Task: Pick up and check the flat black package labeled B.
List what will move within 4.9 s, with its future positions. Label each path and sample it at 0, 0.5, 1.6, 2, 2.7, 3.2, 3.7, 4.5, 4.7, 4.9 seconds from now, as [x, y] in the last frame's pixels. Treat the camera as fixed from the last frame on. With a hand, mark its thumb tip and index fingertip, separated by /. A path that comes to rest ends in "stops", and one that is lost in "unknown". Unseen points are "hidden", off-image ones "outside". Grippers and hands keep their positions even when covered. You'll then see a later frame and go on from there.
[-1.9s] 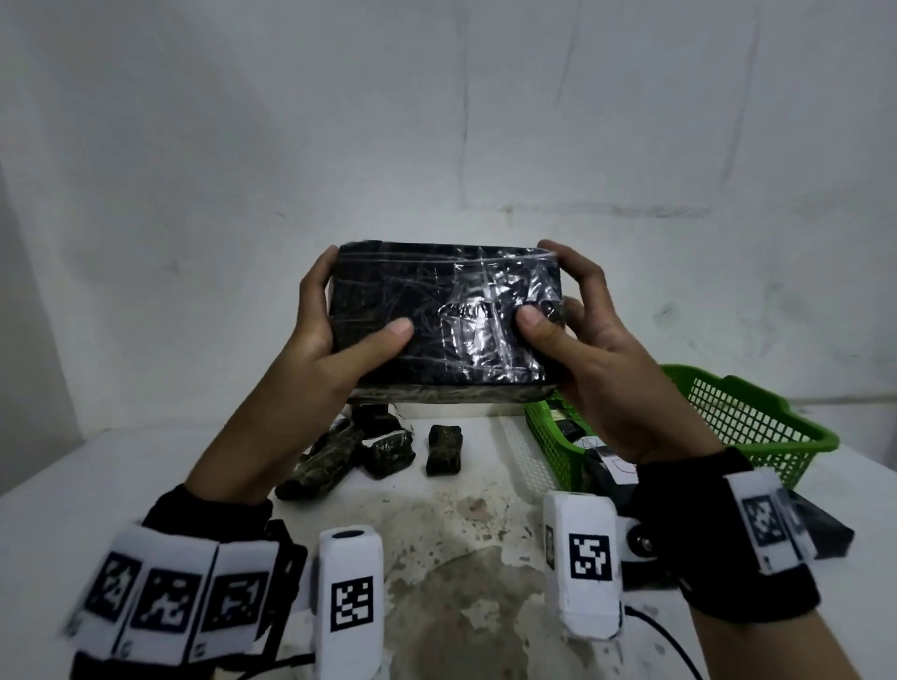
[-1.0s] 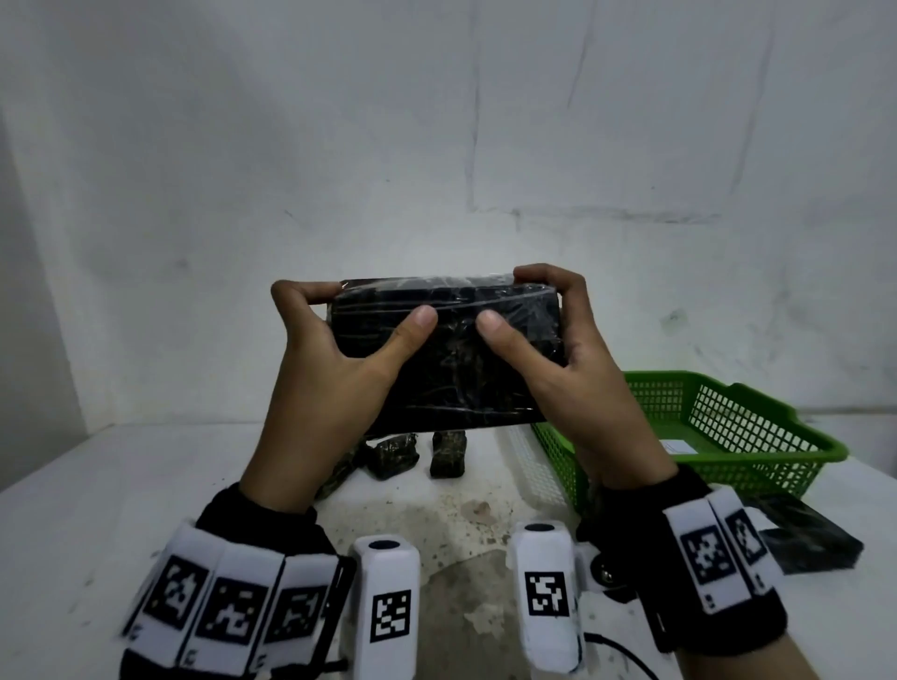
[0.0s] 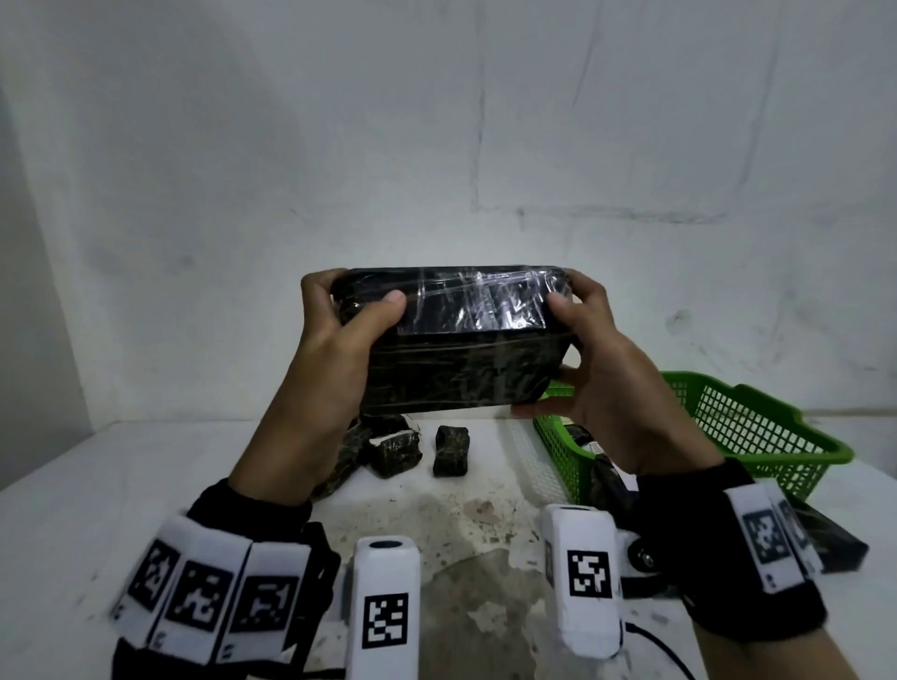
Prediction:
flat black package labeled B: [451, 336] [449, 337] [459, 340] [453, 339] [460, 321] [463, 323] [459, 339] [465, 332] [445, 333] [439, 332]
left hand: [394, 290]/[377, 277] [429, 312]/[379, 275] [448, 321]/[386, 300] [420, 299]/[384, 277] [411, 316]/[392, 269] [422, 321]/[366, 280] [420, 312]/[366, 269] [472, 324]/[439, 277] [424, 310]/[432, 284] [428, 317]/[427, 279]
right hand: [557, 286]/[539, 272] [526, 292]/[533, 281] [471, 326]/[534, 310] [496, 316]/[526, 306] [530, 333]/[564, 237] [516, 325]/[559, 243] [519, 326]/[545, 283] [492, 373]/[499, 292] [475, 378]/[483, 297] [490, 344]/[481, 303]

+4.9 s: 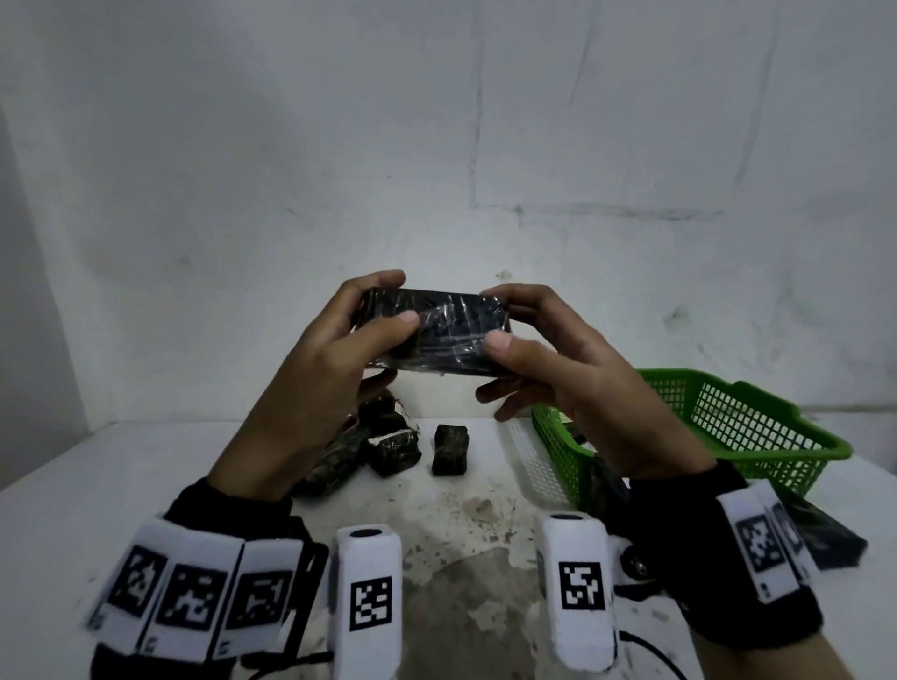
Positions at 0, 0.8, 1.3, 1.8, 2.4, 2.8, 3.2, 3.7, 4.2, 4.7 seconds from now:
flat black package labeled B: [437, 331] [468, 326] [474, 331] [480, 338] [474, 351] [472, 341] [463, 318] [464, 319] [467, 342] [472, 375]
left hand: [426, 316]/[424, 277] [457, 330]/[445, 264] [471, 333]/[455, 282] [466, 332]/[460, 292] [454, 317]/[459, 313] [478, 342]/[452, 296] [445, 303]/[425, 247] [445, 326]/[401, 258] [449, 335]/[440, 304] [451, 324]/[439, 294]
right hand: [489, 343]/[479, 302] [508, 341]/[495, 289] [507, 329]/[497, 292] [511, 313]/[507, 300] [488, 321]/[505, 318] [491, 329]/[501, 301] [505, 312]/[533, 229] [495, 354]/[537, 229] [517, 319]/[540, 239] [516, 314]/[507, 279]

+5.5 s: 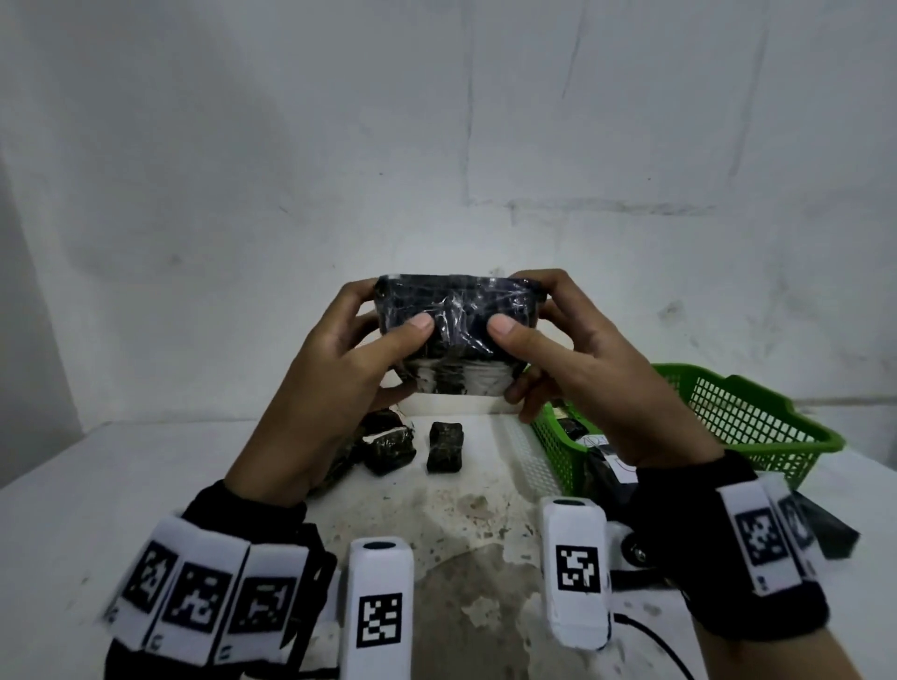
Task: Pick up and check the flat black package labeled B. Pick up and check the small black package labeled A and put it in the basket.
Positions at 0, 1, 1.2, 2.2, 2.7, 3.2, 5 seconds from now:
flat black package labeled B: [458, 332] [458, 332] [454, 316] [462, 349] [460, 371] [485, 403] [867, 602]
left hand: [441, 319]/[424, 290] [436, 284]/[411, 304] [420, 330]/[407, 304] [426, 319]/[401, 280] [429, 324]/[414, 271] [467, 344]/[463, 324] [590, 499]/[589, 470]
right hand: [489, 322]/[493, 298] [475, 344]/[478, 318] [499, 326]/[499, 276] [466, 353]/[520, 219] [480, 324]/[510, 249] [550, 342]/[551, 324] outside

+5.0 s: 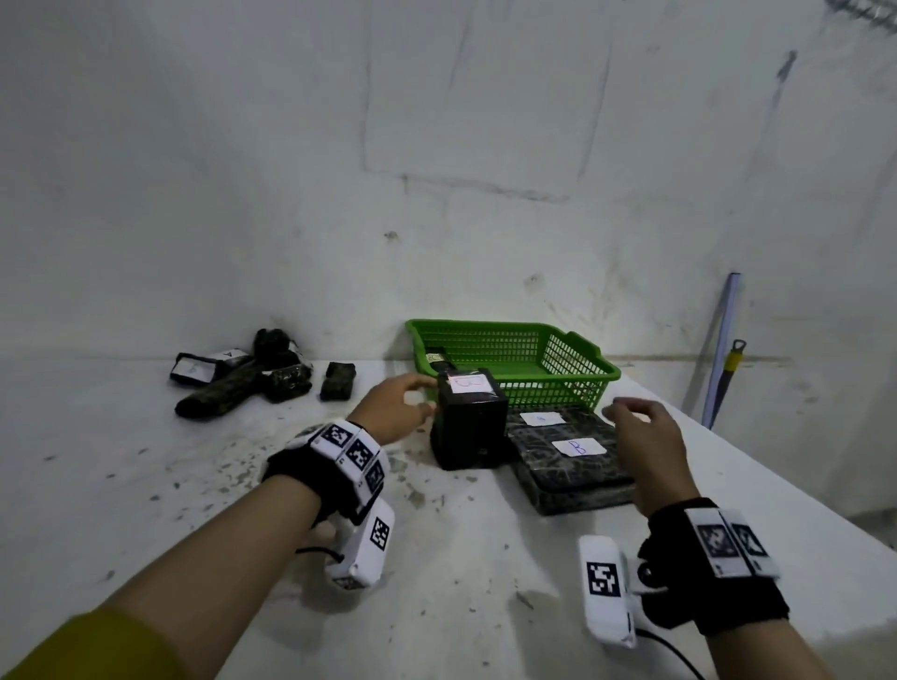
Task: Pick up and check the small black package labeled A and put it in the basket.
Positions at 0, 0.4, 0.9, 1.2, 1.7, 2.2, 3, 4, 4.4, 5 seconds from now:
small black package labeled A: [338, 380] [338, 380] [338, 380] [342, 365] [350, 337] [309, 260] [321, 270] stops
left hand: [432, 403]/[437, 385] [316, 394]/[312, 389] unknown
right hand: [610, 404]/[610, 399] [367, 407]/[365, 409] [387, 421]/[387, 419] [384, 424]/[383, 422] [384, 413]/[381, 414] [339, 257]/[331, 215] [330, 282]/[330, 238] [329, 250]/[331, 258] [328, 273]/[325, 256] [325, 262]/[323, 258]

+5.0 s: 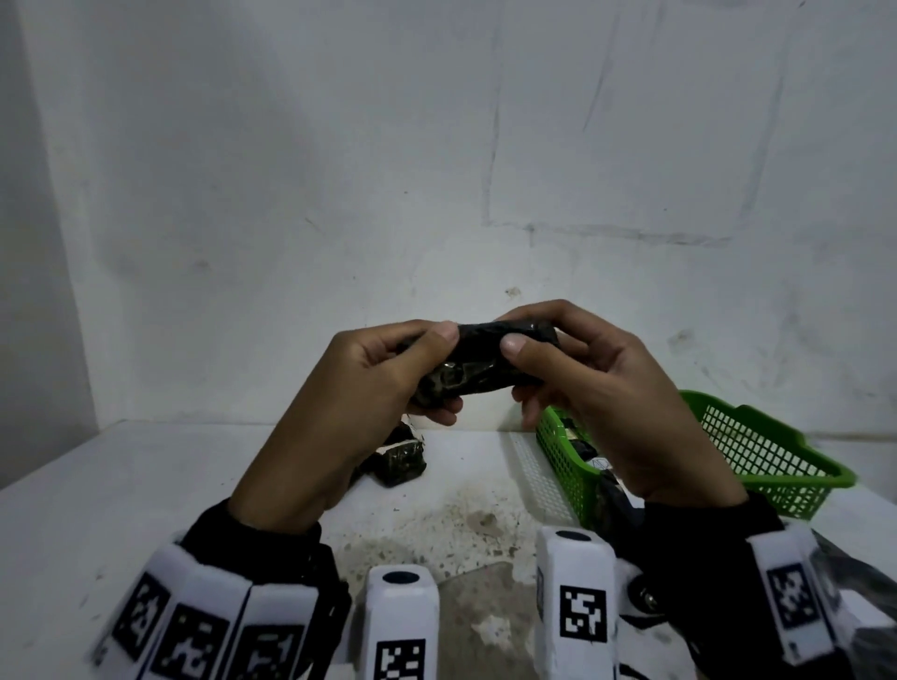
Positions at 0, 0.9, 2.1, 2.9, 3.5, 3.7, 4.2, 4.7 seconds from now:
small black package labeled A: [476, 359] [489, 360] [486, 368] [495, 366] [482, 349] [485, 353] [488, 350] [472, 365]
left hand: [457, 326]/[483, 343] [484, 354]/[482, 336] [476, 334]/[477, 339] [476, 334]/[492, 338] [450, 339]/[463, 353] [456, 342]/[471, 354] [455, 331]/[471, 344] [454, 343]/[456, 325]
right hand: [503, 348]/[496, 341] [517, 359]/[503, 332] [524, 340]/[485, 331] [523, 349]/[498, 337] [512, 346]/[496, 329] [542, 328]/[508, 336] [514, 336]/[501, 337] [492, 331]/[477, 320]

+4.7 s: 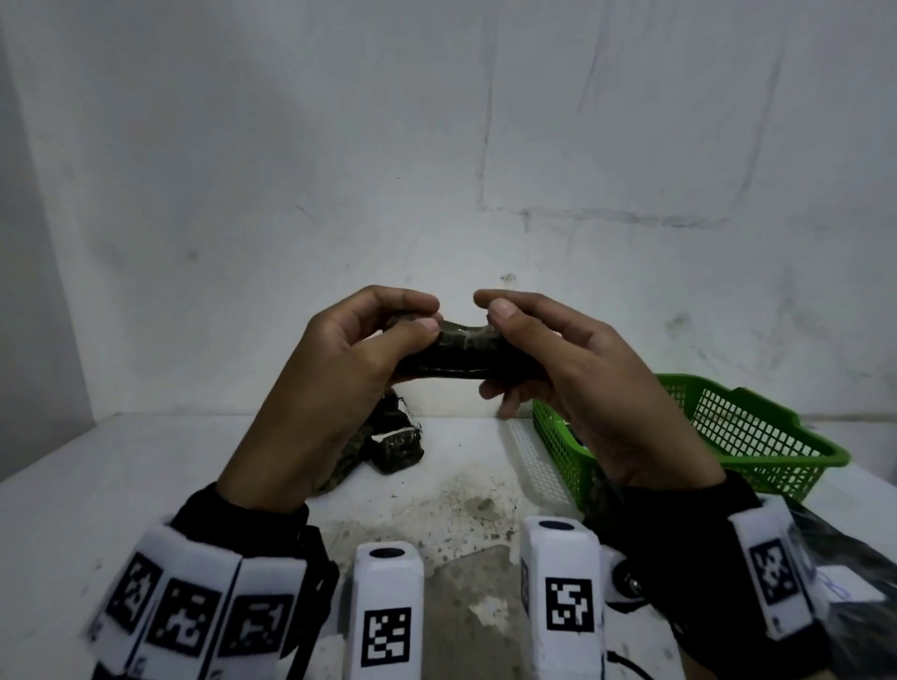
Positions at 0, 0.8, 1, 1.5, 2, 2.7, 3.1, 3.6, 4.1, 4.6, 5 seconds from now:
small black package labeled A: [464, 349] [459, 345] [459, 353] [466, 367] [459, 361] [471, 358] [460, 348] [466, 339] [468, 343] [468, 346] [463, 339]
left hand: [445, 327]/[447, 309] [436, 329]/[442, 324] [435, 330]/[441, 330] [447, 325]/[452, 342] [453, 330]/[456, 335] [477, 347]/[465, 320] [476, 361]/[454, 300] [468, 333]/[469, 312] [450, 336]/[464, 316] [461, 347]/[457, 310] [465, 326]/[461, 345]
right hand: [483, 313]/[469, 303] [480, 339]/[481, 332] [485, 336]/[481, 336] [495, 328]/[480, 331] [480, 339]/[465, 325] [484, 337]/[475, 322] [496, 349]/[478, 312] [488, 342]/[474, 324] [479, 346]/[477, 330] [481, 342]/[478, 333] [478, 358]/[504, 331]

